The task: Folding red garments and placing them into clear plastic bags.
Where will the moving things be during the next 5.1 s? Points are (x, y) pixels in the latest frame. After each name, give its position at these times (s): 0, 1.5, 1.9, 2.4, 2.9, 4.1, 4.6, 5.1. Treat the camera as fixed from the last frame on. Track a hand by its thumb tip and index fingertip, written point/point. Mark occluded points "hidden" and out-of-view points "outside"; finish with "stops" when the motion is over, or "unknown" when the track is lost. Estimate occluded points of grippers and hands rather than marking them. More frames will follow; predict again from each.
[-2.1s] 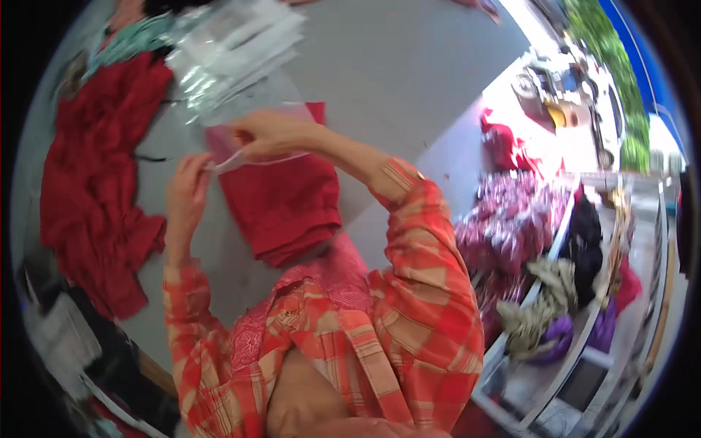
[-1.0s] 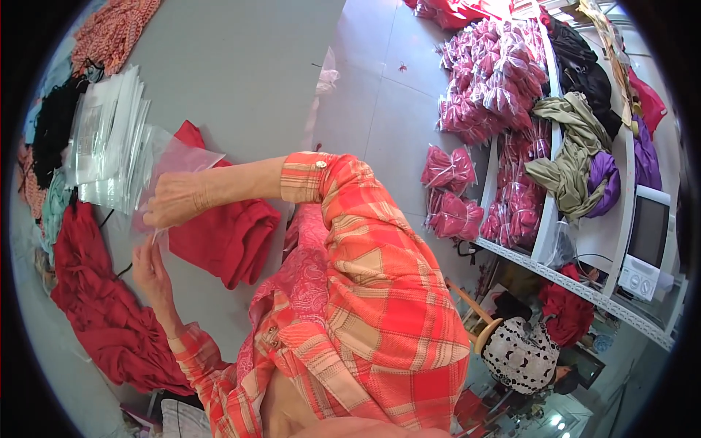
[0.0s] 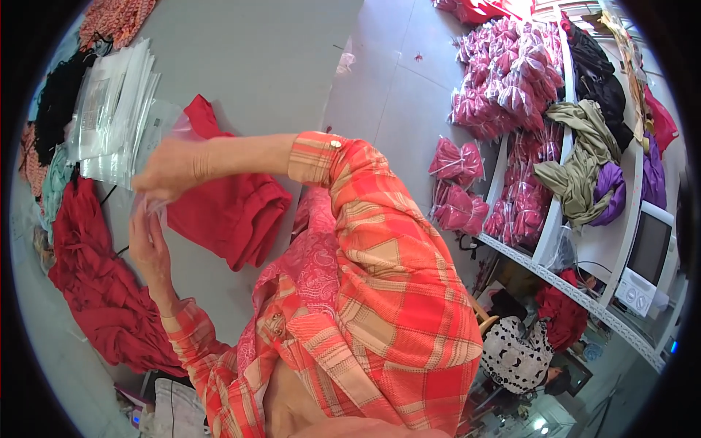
red drawstring pants: (225, 203) (225, 203) (225, 203) (214, 191) (228, 181) (238, 181) (233, 182) (227, 177)
clear plastic bag: (164, 153) (153, 179) (170, 154) (130, 163) (150, 145) (161, 135) (169, 147) (173, 165)
left hand: (149, 215)/(147, 206) (130, 241)/(126, 238) (144, 226)/(145, 232) (131, 221)/(126, 221) (161, 193)/(152, 195) (170, 189)/(167, 176) (161, 196)/(156, 186) (191, 188)/(180, 177)
right hand: (152, 202)/(154, 186) (170, 131)/(170, 121) (195, 122)/(202, 105) (220, 211)/(201, 194) (202, 149)/(212, 107) (207, 205)/(172, 174) (195, 196)/(169, 179) (179, 169)/(161, 135)

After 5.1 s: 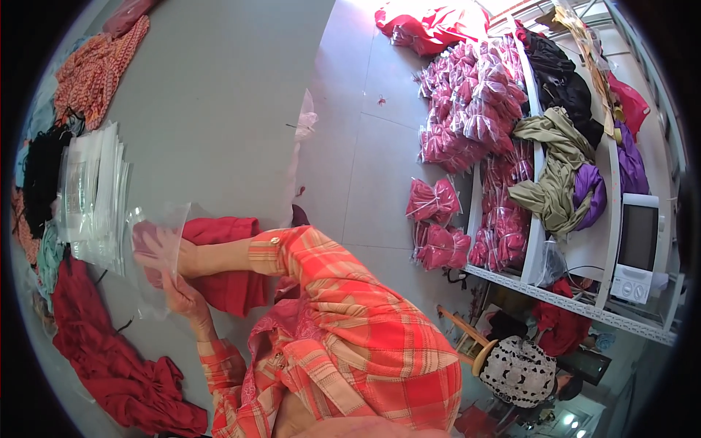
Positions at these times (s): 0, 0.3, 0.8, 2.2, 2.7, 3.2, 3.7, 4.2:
red drawstring pants: (206, 263) (198, 257) (203, 238) (167, 238) (160, 213) (156, 239) (160, 212) (153, 231)
clear plastic bag: (156, 257) (158, 257) (159, 253) (152, 241) (150, 212) (152, 239) (160, 210) (147, 226)
left hand: (175, 278)/(164, 268) (189, 289)/(175, 281) (247, 251)/(243, 241) (217, 240)/(190, 246) (182, 260)/(178, 244) (191, 273)/(190, 265) (205, 257)/(197, 261) (181, 275)/(173, 277)
right hand: (162, 258)/(139, 229) (160, 252)/(138, 220) (158, 261)/(137, 230) (167, 290)/(138, 281) (198, 249)/(172, 218) (209, 289)/(185, 284) (176, 291)/(169, 289) (188, 262)/(179, 262)

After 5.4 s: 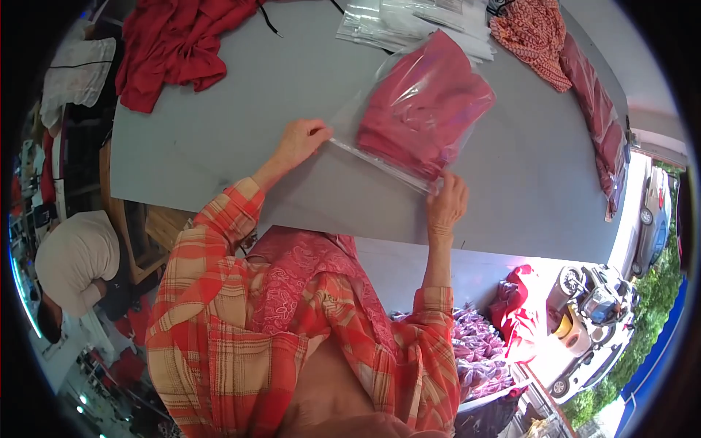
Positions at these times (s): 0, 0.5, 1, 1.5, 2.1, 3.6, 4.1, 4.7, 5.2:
red drawstring pants: (424, 109) (424, 117) (414, 130) (410, 141) (418, 136) (597, 228) (593, 219) stops
clear plastic bag: (414, 112) (415, 121) (410, 132) (405, 144) (415, 143) (597, 228) (593, 219) stops
red drawstring pants: hidden hidden hidden hidden hidden hidden (183, 27) (173, 54) (195, 97)
left hand: (330, 131)/(325, 140) (335, 165)/(322, 174) (325, 169)/(310, 173) (322, 177)/(308, 179) (320, 171)/(300, 173) (450, 185)/(443, 196) (212, 32)/(196, 26) (212, 137)/(211, 138) (154, 89)/(159, 91)
right hand: (429, 182)/(441, 171) (345, 179)/(334, 181) (336, 171)/(327, 174) (328, 179)/(315, 187) (394, 200)/(381, 209) (573, 217)/(580, 218) (477, 110)/(471, 102) outside (237, 31)/(227, 6)

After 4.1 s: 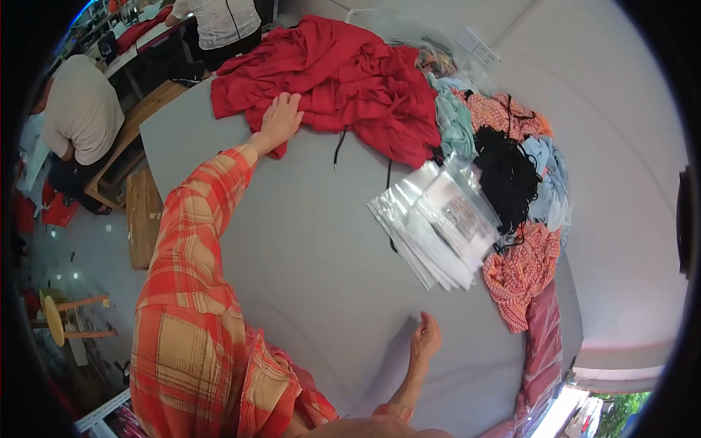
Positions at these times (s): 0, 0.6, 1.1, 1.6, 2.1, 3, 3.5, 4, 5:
red drawstring pants: (290, 88) (266, 100) (247, 146) (270, 157) (245, 206) (227, 187) (220, 95) (254, 186) (318, 307)
left hand: (300, 114)/(296, 98) (230, 190)/(228, 189) (233, 106)/(233, 110) (230, 183)/(238, 169) (282, 286)/(282, 243) (261, 212)/(261, 180) (110, 26)/(123, 10) unknown
right hand: (426, 319)/(426, 311) (336, 74)/(337, 60) (313, 131)/(325, 106) (375, 181)/(382, 163) (323, 255)/(326, 234) (327, 216)/(336, 198) (456, 21)/(456, 20) unknown

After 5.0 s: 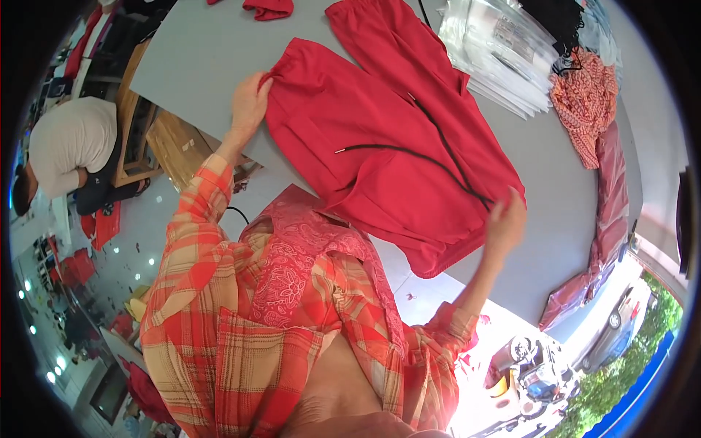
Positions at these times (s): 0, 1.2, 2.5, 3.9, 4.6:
red drawstring pants: (394, 148) (391, 128) (405, 141) (400, 144) (449, 162)
left hand: (274, 81)/(265, 74) (343, 17)/(339, 5) (247, 127)/(267, 115) (253, 49)/(257, 44) (347, 90)/(346, 53)
right hand: (503, 201)/(515, 187) (475, 193)/(485, 180) (424, 265)/(435, 246) (549, 277)/(552, 265) (554, 221)/(561, 218)

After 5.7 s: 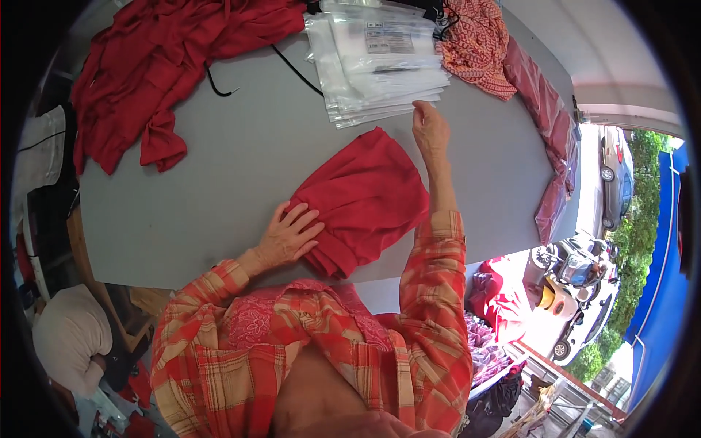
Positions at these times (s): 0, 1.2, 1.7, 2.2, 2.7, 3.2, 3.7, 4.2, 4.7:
red drawstring pants: (359, 203) (357, 211) (360, 221) (359, 238) (359, 238) (354, 227) (374, 223) (375, 215) (383, 221)
clear plastic bag: (383, 46) (379, 39) (443, 14) (414, 124) (423, 148) (416, 150) (327, 130) (280, 178) (276, 184)
left hand: (313, 242)/(320, 224) (316, 259)/(319, 243) (317, 265)/(321, 254) (356, 147)/(368, 139) (385, 170)/(372, 161) (355, 140)/(349, 139) (336, 191)/(324, 185) (335, 213)/(321, 215) (315, 212)/(305, 208)
right hand: (416, 111)/(415, 104) (400, 68)/(406, 66) (482, 45)/(496, 52) (402, 166)/(414, 161) (414, 170)/(415, 166) (411, 202)/(433, 194) (353, 177)/(356, 146) (340, 220)/(336, 173) (352, 218)/(330, 194)

